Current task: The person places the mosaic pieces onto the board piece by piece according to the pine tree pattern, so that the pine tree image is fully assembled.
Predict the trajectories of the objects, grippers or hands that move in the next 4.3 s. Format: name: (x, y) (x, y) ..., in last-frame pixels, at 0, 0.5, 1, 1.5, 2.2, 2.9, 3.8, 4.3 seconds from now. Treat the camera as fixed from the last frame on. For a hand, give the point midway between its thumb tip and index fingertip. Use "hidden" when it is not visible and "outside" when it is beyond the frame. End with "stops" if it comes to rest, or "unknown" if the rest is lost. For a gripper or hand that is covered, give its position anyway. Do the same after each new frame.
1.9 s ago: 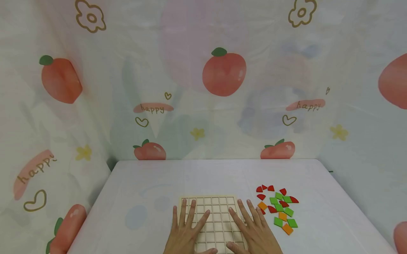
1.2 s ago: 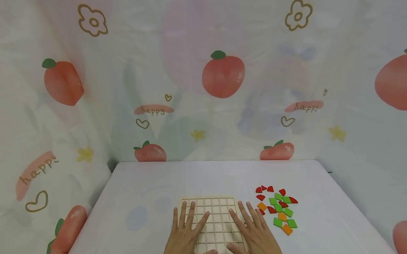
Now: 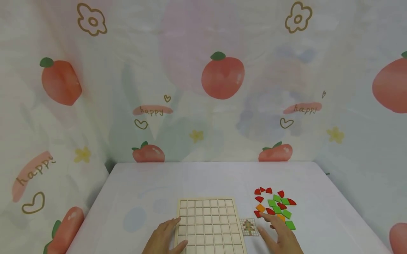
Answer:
small red triangle tile: (263, 189) (263, 189) (263, 189) (262, 189) (260, 192) (252, 195) (218, 202) (211, 202)
right hand: (264, 220) (266, 207) (268, 194) (267, 189) (266, 195) (257, 195) (224, 201) (217, 201)

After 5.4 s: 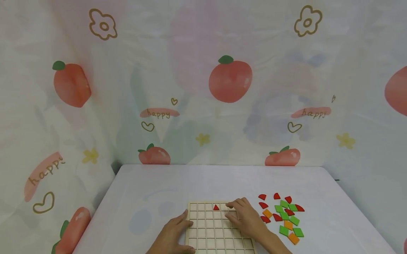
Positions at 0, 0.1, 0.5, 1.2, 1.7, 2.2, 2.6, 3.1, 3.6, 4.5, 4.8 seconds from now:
green square tile: (279, 209) (279, 209) (279, 209) (279, 209) (279, 209) (279, 209) (279, 209) (279, 209) (279, 210) (262, 209) (252, 212)
right hand: (232, 210) (235, 212) (244, 222) (264, 227) (275, 220) (283, 212) (284, 209) (282, 208) (282, 210) (267, 209) (256, 211)

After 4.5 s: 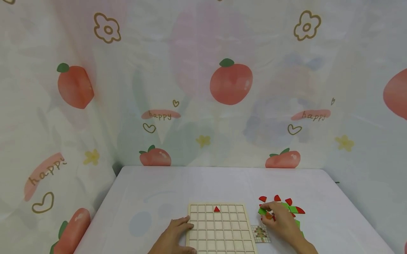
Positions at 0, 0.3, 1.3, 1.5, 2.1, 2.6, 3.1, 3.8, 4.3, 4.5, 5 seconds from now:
green square tile: (263, 211) (252, 213) (223, 218) (220, 216) stops
right hand: (267, 211) (256, 213) (227, 217) (226, 216) (223, 217) (226, 217) (242, 217) (268, 223) stops

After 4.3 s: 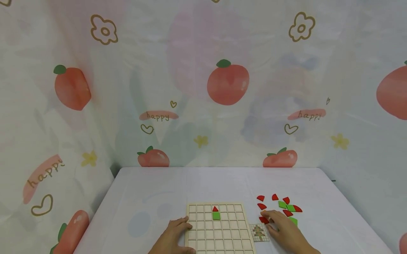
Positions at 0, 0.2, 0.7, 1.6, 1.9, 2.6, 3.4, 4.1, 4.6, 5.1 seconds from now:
red quarter-circle tile: (264, 220) (264, 220) (264, 219) (269, 221) (262, 219) (242, 218) (226, 216) stops
right hand: (269, 221) (268, 220) (267, 221) (272, 221) (265, 218) (245, 215) (229, 213) (231, 213) (246, 216) (265, 218)

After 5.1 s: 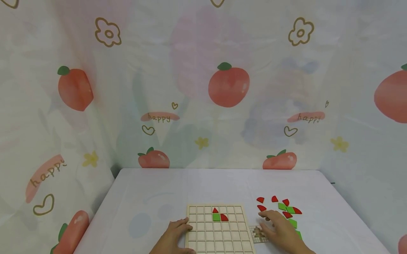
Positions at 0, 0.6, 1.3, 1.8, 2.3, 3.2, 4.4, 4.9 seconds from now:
red quarter-circle tile: (261, 208) (261, 208) (261, 208) (261, 208) (261, 208) (247, 212) (220, 217) (210, 218)
right hand: (265, 219) (282, 219) (272, 211) (268, 209) (267, 209) (254, 212) (227, 217) (218, 218)

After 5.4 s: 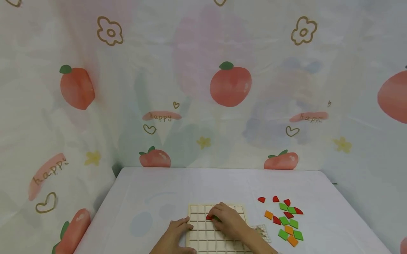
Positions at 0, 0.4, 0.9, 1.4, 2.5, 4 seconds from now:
right hand: (217, 218) (218, 218) (229, 215) (242, 221) (275, 224) (276, 216)

